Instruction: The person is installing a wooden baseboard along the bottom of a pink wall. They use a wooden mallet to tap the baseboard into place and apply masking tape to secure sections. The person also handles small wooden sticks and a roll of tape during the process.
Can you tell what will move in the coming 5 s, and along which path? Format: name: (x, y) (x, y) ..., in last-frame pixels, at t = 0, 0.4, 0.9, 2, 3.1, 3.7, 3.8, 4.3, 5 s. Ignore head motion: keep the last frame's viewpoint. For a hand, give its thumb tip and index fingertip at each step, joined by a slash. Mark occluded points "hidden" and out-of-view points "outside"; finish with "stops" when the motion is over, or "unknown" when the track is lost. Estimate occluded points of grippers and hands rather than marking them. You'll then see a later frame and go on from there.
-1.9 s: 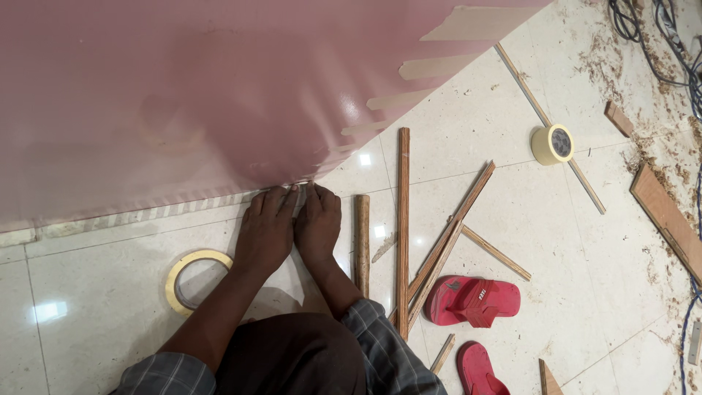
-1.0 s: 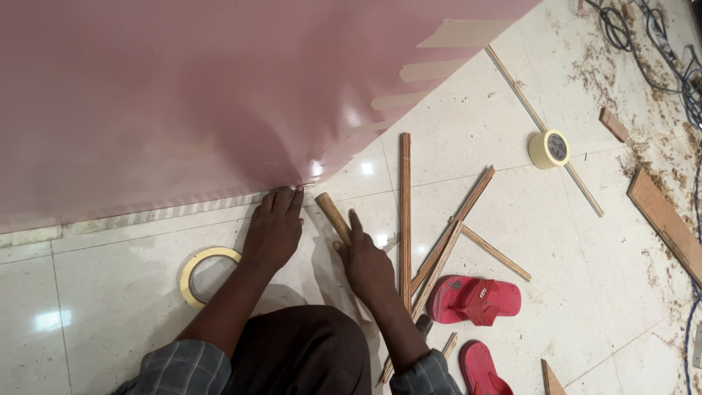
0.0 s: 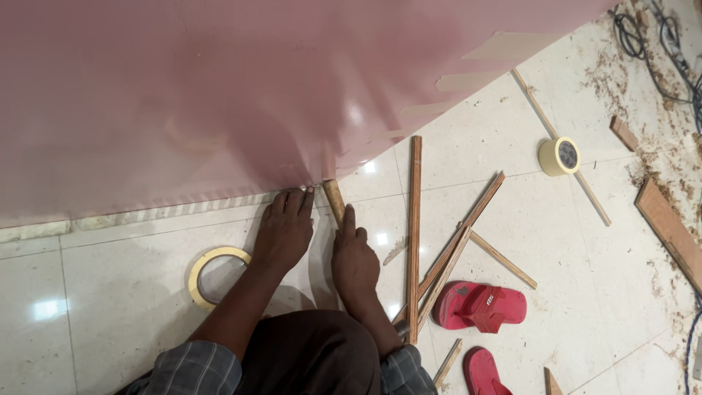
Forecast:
wooden-handled hammer: (340, 216) (338, 214) (334, 218) (329, 222) (370, 228) (336, 223) stops
left hand: (311, 221)/(308, 188) (311, 221)/(308, 190) (310, 221)/(307, 190) (295, 229)/(303, 202) (299, 221)/(310, 193) stops
right hand: (336, 235)/(352, 208) (335, 236)/(351, 209) (330, 236)/(342, 233) (326, 237)/(340, 233) (362, 237)/(369, 242) (332, 235)/(345, 236) stops

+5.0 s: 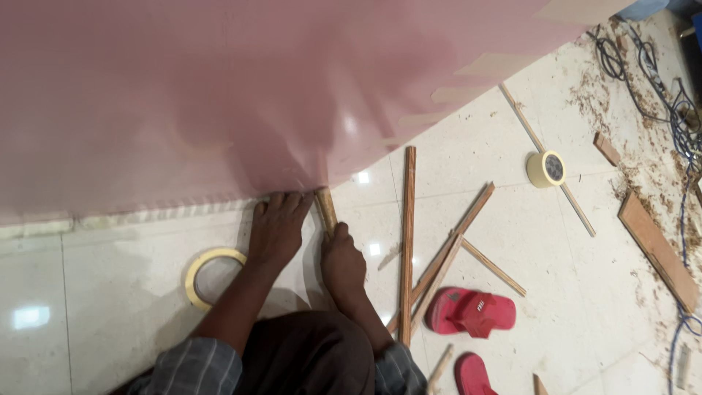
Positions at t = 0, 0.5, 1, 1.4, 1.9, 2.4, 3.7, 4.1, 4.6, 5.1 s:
wooden-handled hammer: (330, 221) (334, 230) (329, 226) (329, 224) (330, 225) (336, 232) (330, 223) (359, 266) (337, 285) (337, 285)
left hand: (293, 219)/(308, 194) (290, 221)/(306, 192) (290, 225)/(300, 199) (293, 223)/(300, 198) (290, 223)/(300, 199) (291, 223)/(300, 198) (293, 218)/(301, 197) (298, 220)/(301, 198) (299, 207)/(278, 223) (301, 197)/(283, 216)
right hand: (325, 237)/(337, 235) (330, 244)/(341, 241) (327, 241)/(341, 242) (327, 240)/(342, 235) (330, 241)/(343, 241) (331, 243)/(346, 245) (324, 225)/(336, 235) (346, 265)/(356, 277) (347, 266)/(353, 279) (328, 196)/(339, 205)

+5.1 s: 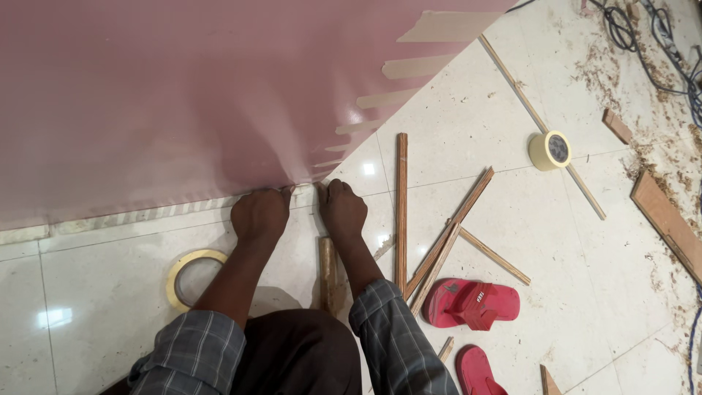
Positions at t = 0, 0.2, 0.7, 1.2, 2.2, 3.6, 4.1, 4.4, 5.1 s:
left hand: (291, 188)/(276, 209) (290, 190)/(274, 207) (274, 184)/(263, 204) (65, 245)/(42, 246) outside outside outside unknown
right hand: (320, 185)/(333, 194) (319, 185)/(331, 193) (303, 194)/(320, 203) (259, 265)/(268, 248) (61, 300)/outside outside outside unknown

